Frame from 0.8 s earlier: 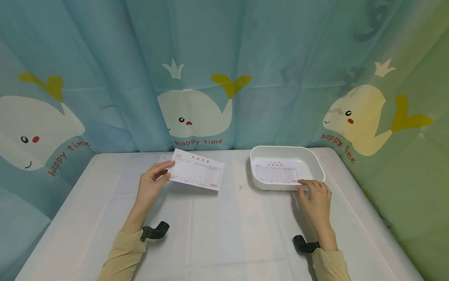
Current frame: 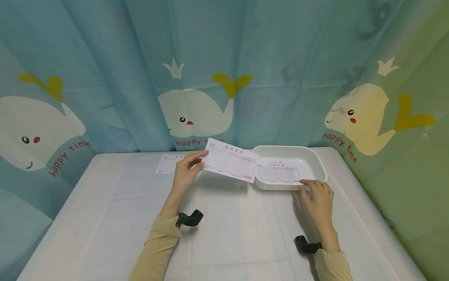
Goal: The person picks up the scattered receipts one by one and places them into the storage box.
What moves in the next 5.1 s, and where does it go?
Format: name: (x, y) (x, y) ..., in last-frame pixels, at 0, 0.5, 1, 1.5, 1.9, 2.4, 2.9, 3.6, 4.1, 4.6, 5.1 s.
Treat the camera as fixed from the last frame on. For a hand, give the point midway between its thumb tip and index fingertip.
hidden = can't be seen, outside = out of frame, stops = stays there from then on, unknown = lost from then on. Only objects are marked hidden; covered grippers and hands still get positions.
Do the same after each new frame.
white receipt with red print: (230, 161) (256, 157) (270, 156) (282, 162) (284, 165) (284, 166) (280, 172) stops
left hand: (205, 158) (231, 154) (248, 154) (265, 158) (270, 162) (272, 160) (266, 162) (245, 167) (226, 166) (197, 161) (174, 161)

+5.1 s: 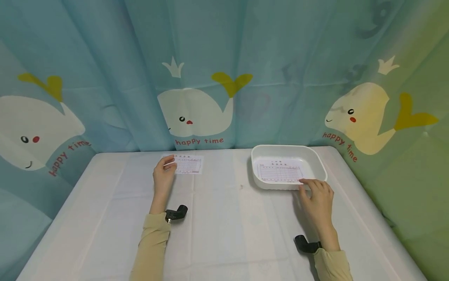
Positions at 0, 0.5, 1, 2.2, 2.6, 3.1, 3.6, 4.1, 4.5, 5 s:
left hand: (173, 161) (160, 158) (158, 157) (160, 159) (161, 160) (160, 160) (161, 161) (160, 162) (159, 163) (163, 163)

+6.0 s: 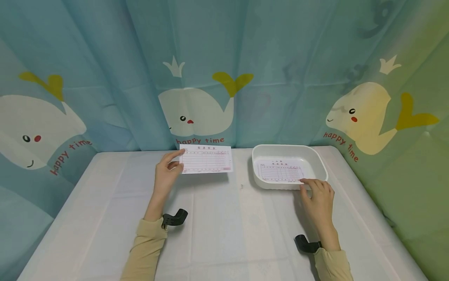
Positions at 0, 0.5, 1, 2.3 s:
white receipt with red print: (206, 158) (227, 155) (246, 153) hidden
left hand: (182, 158) (204, 154) (224, 150) unknown

